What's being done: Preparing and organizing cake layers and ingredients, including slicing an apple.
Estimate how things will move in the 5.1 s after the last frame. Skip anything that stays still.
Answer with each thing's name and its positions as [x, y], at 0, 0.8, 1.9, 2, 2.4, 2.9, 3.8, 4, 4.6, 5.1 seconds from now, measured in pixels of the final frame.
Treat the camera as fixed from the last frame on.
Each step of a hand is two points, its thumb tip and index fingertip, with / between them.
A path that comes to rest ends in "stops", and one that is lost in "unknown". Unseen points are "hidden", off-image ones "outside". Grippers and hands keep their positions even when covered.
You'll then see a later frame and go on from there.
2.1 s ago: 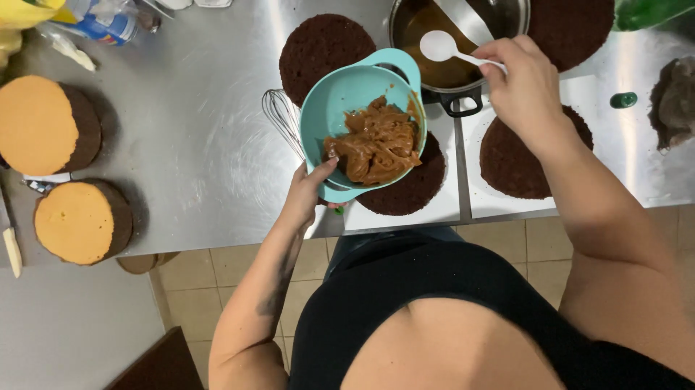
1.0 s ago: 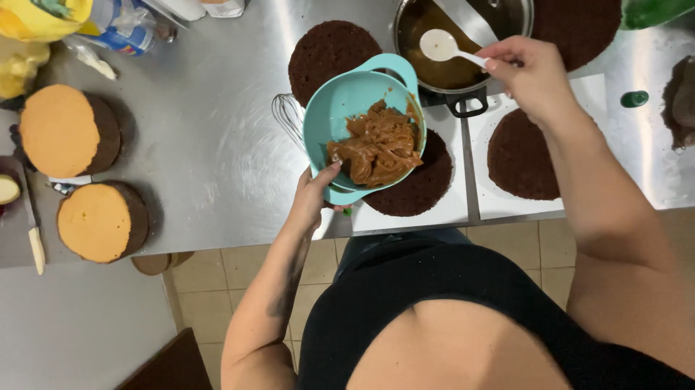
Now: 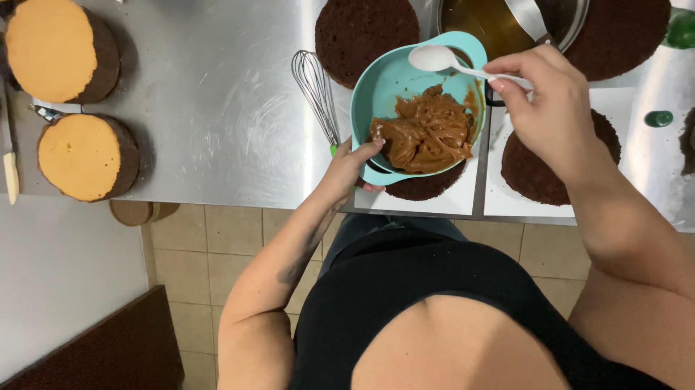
teal bowl of caramel spread: [418, 109] [398, 106] [421, 111] [421, 110] [418, 109] [422, 111] [263, 166] [264, 162] [334, 189] hidden
white plastic spoon: [453, 65] [522, 42] [489, 86] [474, 90] [481, 86] [633, 82] outside outside outside outside
left hand: [380, 141]/[381, 144] [363, 144]/[365, 144] [381, 145]/[382, 142] [380, 145]/[381, 143] [377, 145]/[380, 149] [394, 141]/[384, 147] [282, 199]/[283, 191] [284, 192]/[285, 184] [368, 237]/[390, 252] [508, 303]/[508, 304]
right hand: [495, 81]/[491, 67] [526, 60]/[520, 52] [499, 95]/[487, 80] [488, 96]/[473, 86] [490, 89]/[470, 84] [538, 97]/[533, 87] outside outside [633, 320]/[610, 313] outside

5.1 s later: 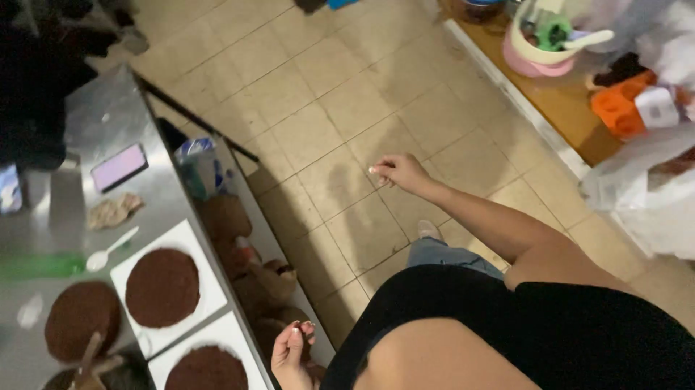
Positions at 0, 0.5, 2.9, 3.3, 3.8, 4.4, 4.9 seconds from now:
cocoa jar with green lid: hidden hidden outside outside [551, 5] [403, 123] [360, 317]
left hand: [293, 332]/[298, 326] [353, 145]/[388, 156] outside outside [492, 33]/[504, 46] [379, 156]/[372, 164] [371, 354]/[362, 333]
right hand: [377, 171]/[375, 174] [564, 38]/[564, 15] outside outside outside [424, 115]/[392, 74] [383, 323]/[329, 342]

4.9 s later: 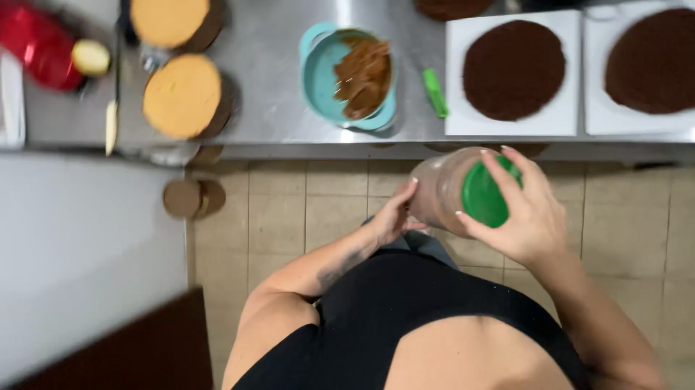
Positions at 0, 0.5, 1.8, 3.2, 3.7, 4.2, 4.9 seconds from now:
cocoa jar with green lid: [465, 192] [262, 107] [212, 60] [210, 20] [210, 17] [215, 10] [248, 22]
left hand: [415, 182]/[422, 178] [264, 145]/[263, 134] [238, 88]/[221, 62] [226, 31]/outside [259, 57]/[206, 8] [246, 17]/outside [273, 66]/outside
right hand: [465, 218]/[486, 154] [268, 128]/[236, 69] [191, 89]/[210, 64] [244, 26]/outside [235, 20]/outside outside [263, 76]/[265, 1]

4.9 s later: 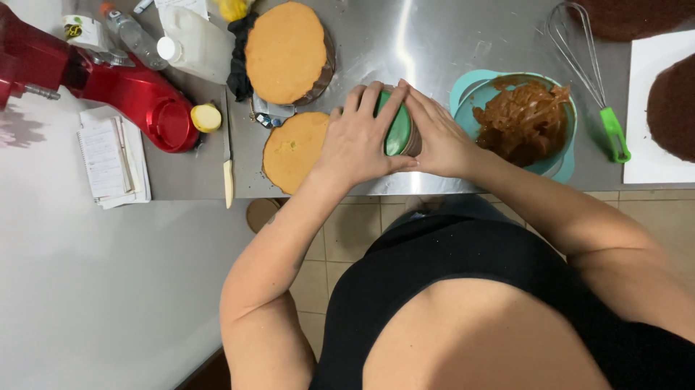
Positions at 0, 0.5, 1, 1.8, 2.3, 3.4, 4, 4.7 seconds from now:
cocoa jar with green lid: [395, 128] [395, 129] [392, 127] [368, 150] [368, 150] [401, 123] [391, 126] [390, 133]
serrated knife with cream handle: [227, 152] [227, 152] [227, 152] [241, 164] [415, 171] [448, 170] [429, 188] [432, 187]
left hand: [415, 166]/[402, 85] [412, 149]/[400, 97] [426, 169]/[400, 102] [241, 206]/[235, 204] [372, 229]/[367, 215] [406, 157]/[366, 100] [399, 156]/[350, 108] [408, 164]/[352, 114]
right hand: [395, 169]/[401, 87] [394, 169]/[399, 90] [407, 170]/[402, 91] [412, 185]/[421, 116] [377, 210]/[361, 188] [480, 190]/[470, 165] [414, 182]/[413, 197] [415, 177]/[423, 196]

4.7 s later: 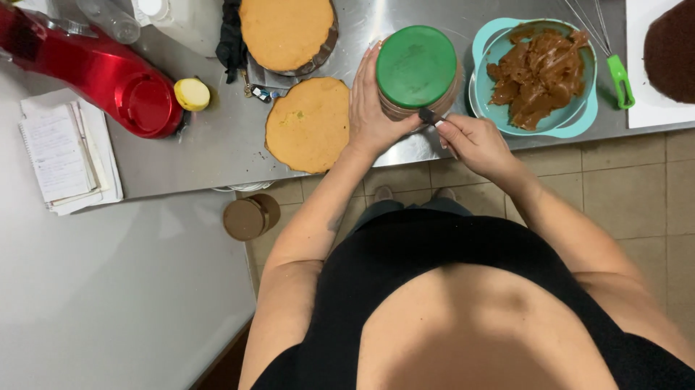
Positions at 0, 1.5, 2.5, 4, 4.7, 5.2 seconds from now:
cocoa jar with green lid: [418, 75] [417, 72] [369, 49] [382, 42] stops
serrated knife with cream handle: [454, 139] [453, 149] [416, 107] [426, 102] [410, 114] [409, 117]
left hand: [432, 112]/[377, 50] [432, 112]/[373, 49] [391, 97]/[329, 19] [400, 85]/[341, 18] [400, 87]/[336, 24] [400, 88]/[338, 23]
right hand: [442, 126]/[448, 148] [450, 126]/[445, 145] [409, 92]/[406, 115] [418, 93]/[420, 120] [405, 94]/[408, 114] [410, 98]/[413, 118]

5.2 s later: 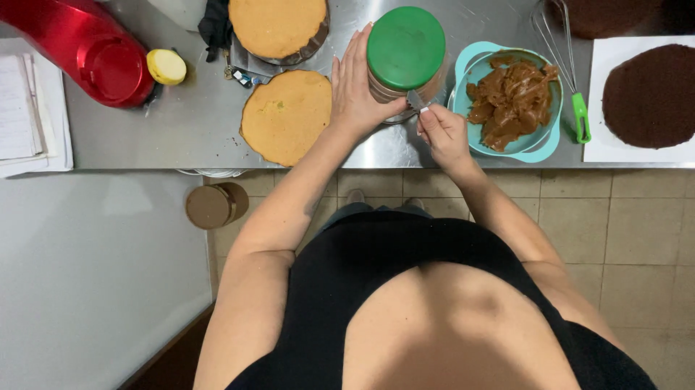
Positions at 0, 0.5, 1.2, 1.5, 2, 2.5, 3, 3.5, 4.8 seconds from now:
cocoa jar with green lid: [405, 61] [406, 56] [407, 52] [408, 52] [409, 51] [410, 48] [402, 53] [404, 59] [413, 72]
serrated knife with cream handle: [432, 128] [430, 127] [420, 136] [419, 141] [416, 129] [414, 141] [444, 156] [445, 162] [441, 143]
left hand: [412, 103]/[369, 32] [417, 102]/[364, 32] [417, 99]/[365, 29] [414, 97]/[366, 31] [414, 97]/[364, 32] [418, 94]/[364, 32] [403, 114]/[412, 8] [424, 87]/outside [404, 114]/[393, 24]
right hand: [424, 113]/[422, 132] [420, 104]/[420, 121] [422, 105]/[413, 130] [422, 106]/[411, 131] [410, 103]/[406, 122] [411, 101]/[404, 127] [439, 111]/[430, 136] [441, 112]/[428, 134] [429, 119]/[426, 135]

